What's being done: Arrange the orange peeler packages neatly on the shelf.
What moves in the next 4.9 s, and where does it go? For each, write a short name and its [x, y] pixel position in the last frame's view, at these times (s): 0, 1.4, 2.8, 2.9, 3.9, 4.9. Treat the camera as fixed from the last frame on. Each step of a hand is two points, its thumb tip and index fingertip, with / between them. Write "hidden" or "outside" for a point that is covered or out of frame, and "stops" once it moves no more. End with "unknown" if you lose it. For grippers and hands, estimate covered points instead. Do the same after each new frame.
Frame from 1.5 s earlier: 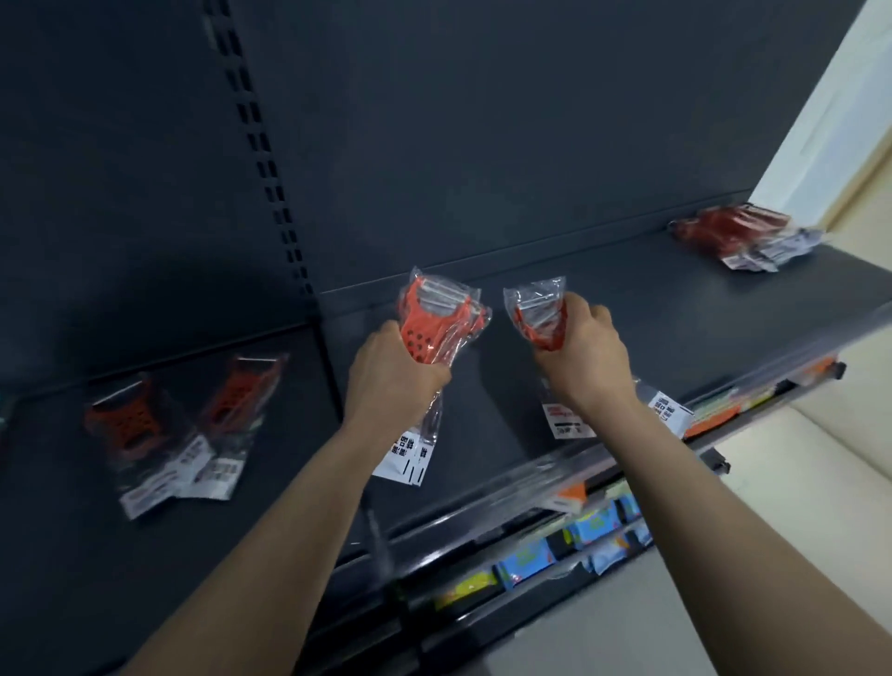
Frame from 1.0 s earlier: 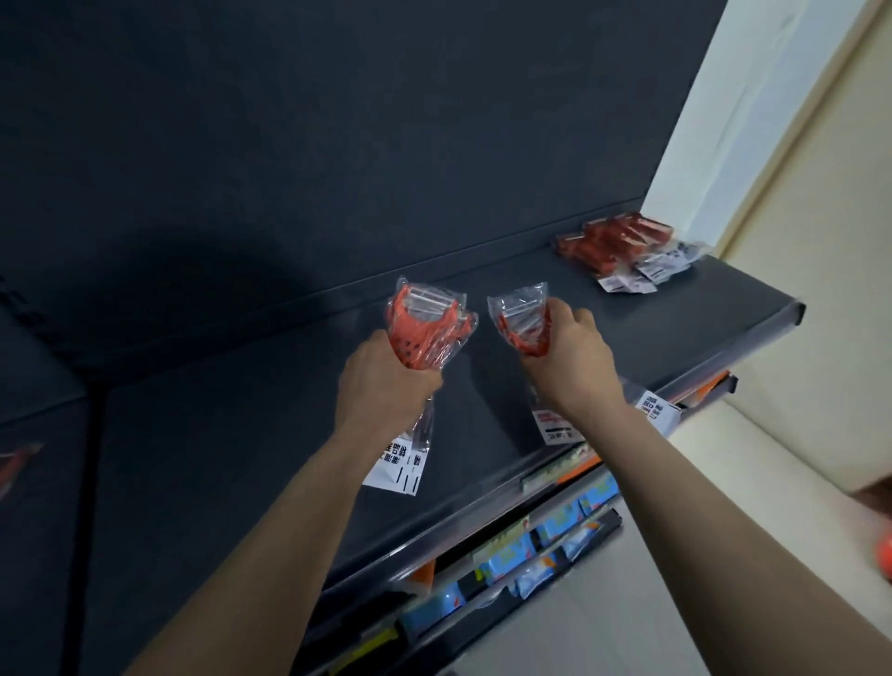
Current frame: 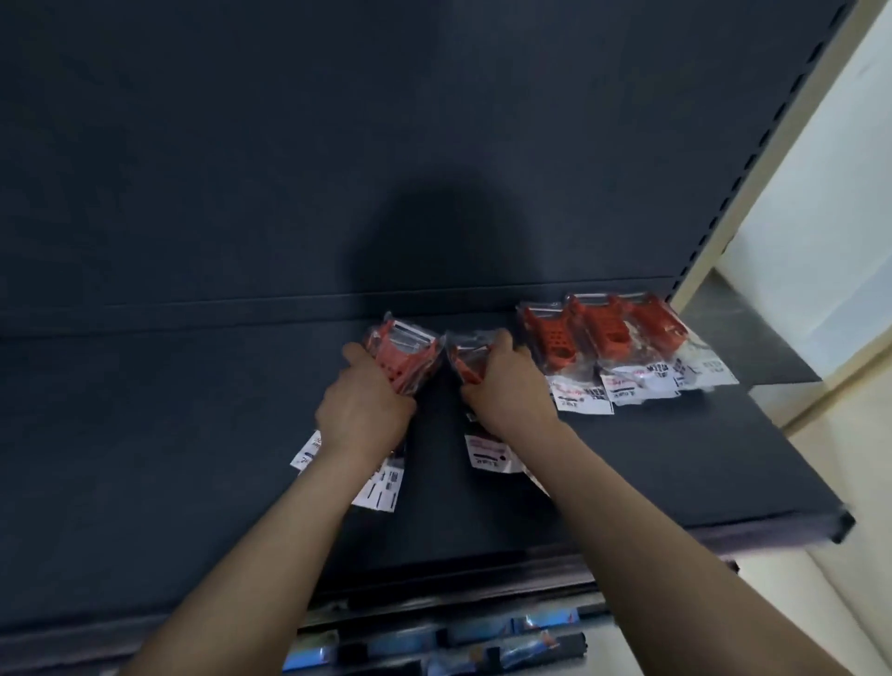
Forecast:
bunch of orange peeler packages: [390, 383] [365, 411] [365, 411] [365, 411] [372, 396] [362, 415]
orange peeler package: [474, 374] [472, 399] [472, 399] [472, 399] [466, 398] [617, 328]
orange peeler package: [613, 342] [553, 331] [619, 331] stops
orange peeler package: [666, 334] [623, 342] [662, 330] [665, 327] [672, 321] hidden
left hand: [405, 396]/[365, 366] [576, 309]/[562, 314] [614, 310]/[603, 298] [612, 305]/[597, 295] [377, 385]/[368, 358] [577, 318]/[555, 311]
right hand: [468, 387]/[498, 334] [623, 314]/[650, 301] [660, 299]/[656, 297] [665, 292]/[662, 289] [440, 381]/[458, 347] [613, 299]/[632, 305]

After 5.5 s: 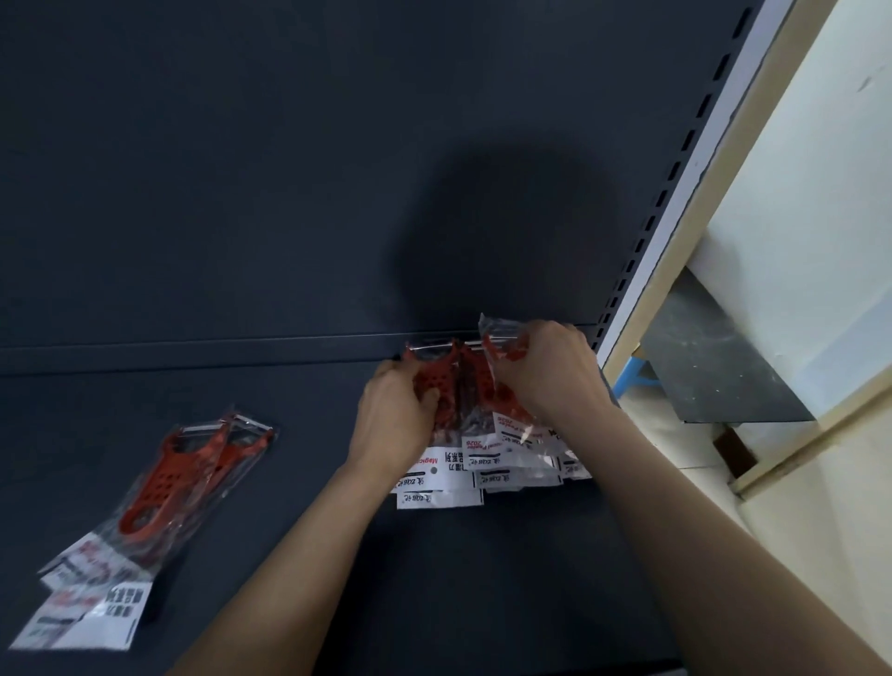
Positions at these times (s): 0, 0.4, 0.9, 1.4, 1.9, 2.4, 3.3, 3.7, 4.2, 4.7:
bunch of orange peeler packages: [164, 502] [164, 502] [164, 502] [164, 502] [168, 481] [83, 484] [298, 402] [425, 384] [437, 392] [437, 390]
orange peeler package: [509, 390] [556, 393] [557, 394] [581, 389] stops
orange peeler package: [220, 471] [220, 471] [220, 471] [220, 471] [213, 462] [182, 456] [380, 384] [487, 373] stops
left hand: [429, 384]/[436, 360] [430, 383]/[428, 356] [434, 382]/[429, 358] [356, 390]/[347, 361] [189, 462]/[154, 456] [105, 478]/[73, 487] [324, 385]/[313, 404] [437, 360]/[426, 386] [423, 363]/[423, 359] [425, 369]/[419, 344]
right hand: [489, 350]/[517, 358] [541, 351]/[557, 364] [543, 349]/[557, 361] [459, 344]/[466, 326] [218, 457]/[243, 440] [124, 462]/[226, 435] [376, 387]/[401, 377] [480, 362]/[498, 376] [482, 366]/[494, 376] [471, 369]/[494, 382]

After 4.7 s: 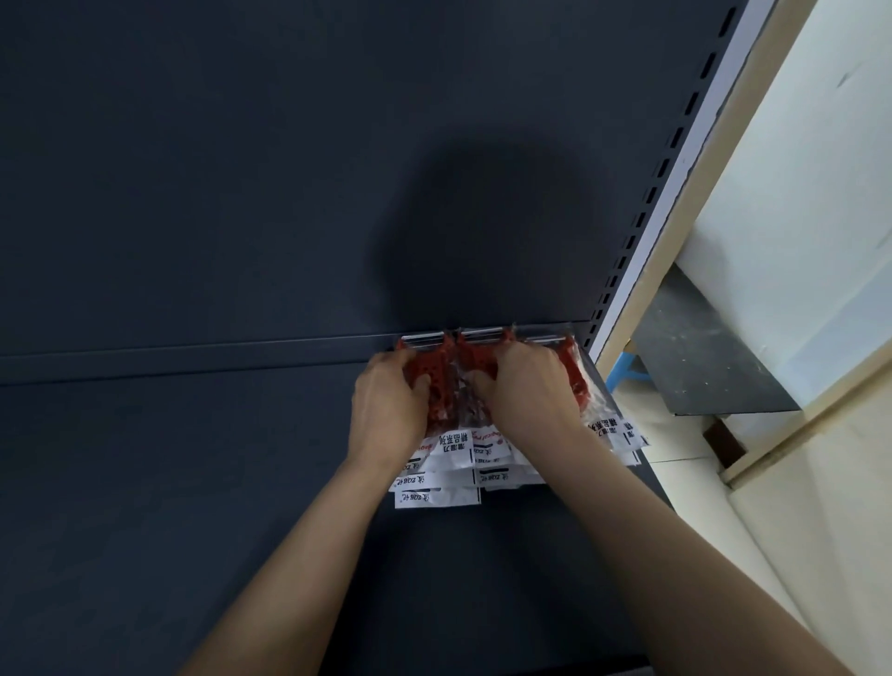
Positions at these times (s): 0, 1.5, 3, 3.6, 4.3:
bunch of orange peeler packages: [435, 390] [393, 429] hidden hidden hidden
orange peeler package: [479, 376] [459, 421] hidden hidden hidden
left hand: [422, 369]/[415, 344] [75, 541]/[65, 503] unknown
right hand: [468, 368]/[491, 381] [159, 497]/[196, 439] outside outside outside

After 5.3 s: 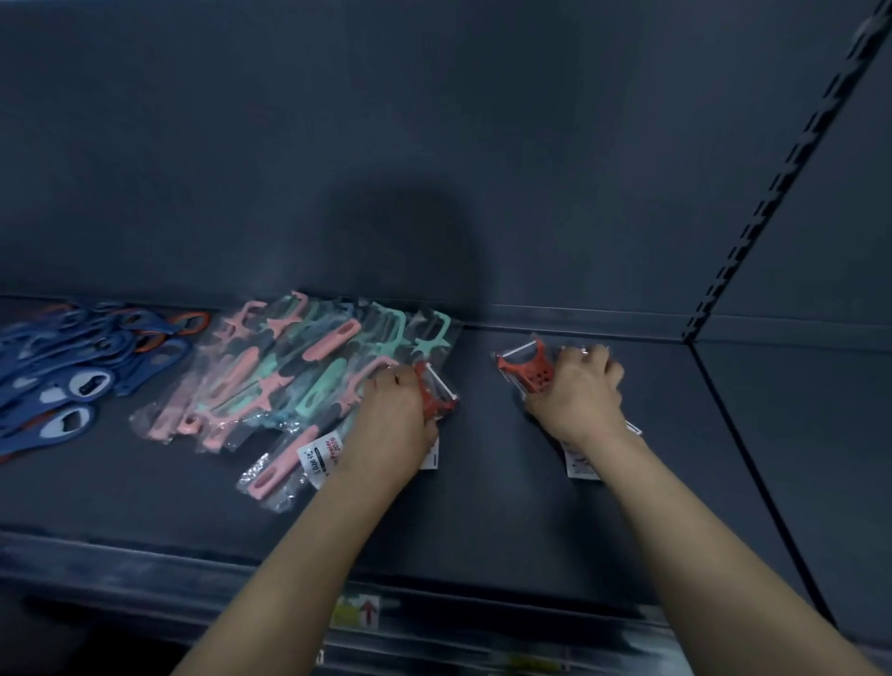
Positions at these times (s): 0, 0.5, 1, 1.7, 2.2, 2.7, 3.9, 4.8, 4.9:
orange peeler package: [537, 379] [501, 354] [488, 346] [527, 363] [539, 374] [535, 376] [535, 381] [820, 448] outside
orange peeler package: [583, 383] [526, 398] [512, 391] [514, 370] [561, 370] [559, 368] [566, 379] [808, 494] [890, 518]
orange peeler package: [425, 400] [349, 366] [347, 364] [387, 349] [448, 383] [420, 370] [429, 373] [722, 417] [808, 439]
orange peeler package: hidden [404, 394] [404, 394] [404, 394] [415, 400] [425, 405] [428, 397] [799, 450] outside
mint green peeler packages: [415, 348] [415, 348] [415, 348] [415, 349] [427, 408] stops
left hand: [430, 410]/[411, 367] [354, 379]/[324, 363] [349, 378]/[320, 355] [395, 368]/[369, 344] [434, 396]/[428, 361] [408, 398]/[399, 366] [450, 406]/[407, 349] [767, 446]/[721, 407] [867, 468]/[795, 432]
right hand: [519, 389]/[564, 359] [503, 386]/[520, 341] [507, 372]/[501, 354] [513, 362]/[538, 359] [548, 363]/[575, 336] [549, 374]/[568, 348] [521, 390]/[554, 355] [841, 426]/[842, 428] outside

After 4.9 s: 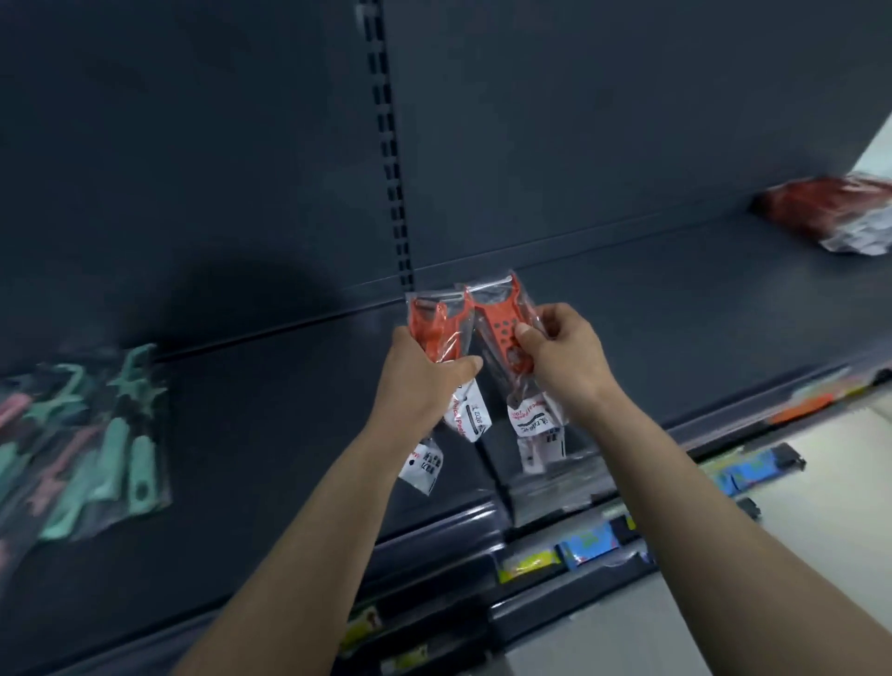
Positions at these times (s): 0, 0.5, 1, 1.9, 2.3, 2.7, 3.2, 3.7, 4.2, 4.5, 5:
orange peeler package: [510, 346] [684, 300] [747, 271] [822, 204] [867, 167] [870, 176] [857, 180] outside stops
orange peeler package: [524, 383] [694, 333] [753, 296] [837, 240] [873, 203] [883, 196] [874, 198] [882, 194] [887, 196] [865, 194] [845, 202]
orange peeler package: [435, 348] [610, 294] [695, 258] [759, 216] [798, 174] [810, 177] [804, 181] [800, 173] [796, 178] [784, 188] [790, 197]
orange peeler package: [452, 355] [642, 296] [723, 255] [798, 207] [835, 165] [847, 168] [837, 172] [830, 167] [824, 171] [810, 184] [813, 191]
left hand: [481, 354]/[445, 345] [659, 305]/[622, 301] [740, 276]/[707, 257] [801, 231]/[780, 214] [840, 190]/[815, 172] [846, 191]/[826, 176] [837, 194]/[818, 180] [833, 185]/[827, 174] [829, 179]/[828, 176] [814, 186]/[807, 181] [821, 191]/[818, 185]
right hand: [519, 323]/[520, 325] [700, 279]/[689, 281] [765, 251]/[756, 239] [820, 201]/[798, 198] [858, 172]/[859, 170] [863, 175]/[858, 176] [841, 176]/[847, 175] [847, 165]/[831, 161] [846, 196]/[839, 193] [841, 188]/[841, 174] [821, 185]/[826, 179]

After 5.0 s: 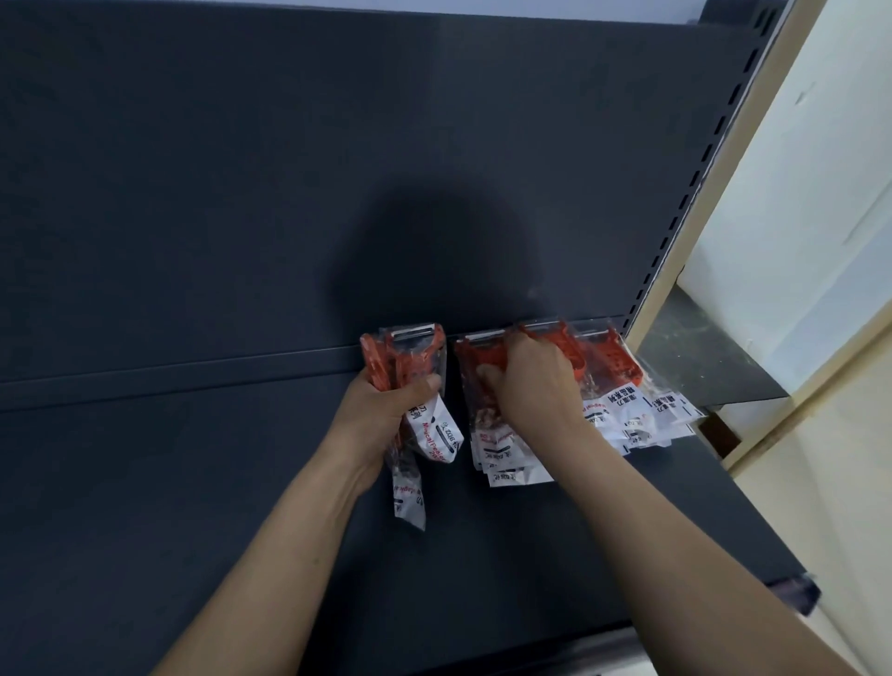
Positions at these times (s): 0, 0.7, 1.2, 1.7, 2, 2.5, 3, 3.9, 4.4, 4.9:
orange peeler package: [491, 397] [515, 387] [515, 387] [515, 387] [515, 387] [515, 387] hidden hidden hidden hidden
orange peeler package: [382, 383] [439, 365] [444, 366] [451, 356] [467, 357] [469, 351] [503, 369] [493, 375] [503, 381] [516, 372]
orange peeler package: [420, 379] [483, 352] [571, 349] [555, 363] [556, 363] [558, 361] [554, 369] [560, 360] [560, 360] [553, 358]
left hand: [440, 379]/[438, 369] [473, 381]/[495, 375] [474, 357]/[460, 333] [462, 374]/[456, 315] [454, 377]/[485, 332] [487, 358]/[468, 331] [528, 336]/[490, 353] [487, 342]/[478, 341] [480, 340]/[484, 349] [545, 372]/[518, 358]
right hand: [487, 358]/[509, 347] [499, 342]/[497, 354] [597, 310]/[591, 322] [591, 325]/[576, 318] [583, 309]/[570, 313] [560, 309]/[550, 307] [559, 334]/[560, 333] [619, 330]/[619, 340] [626, 331]/[621, 334] [555, 356]/[574, 339]

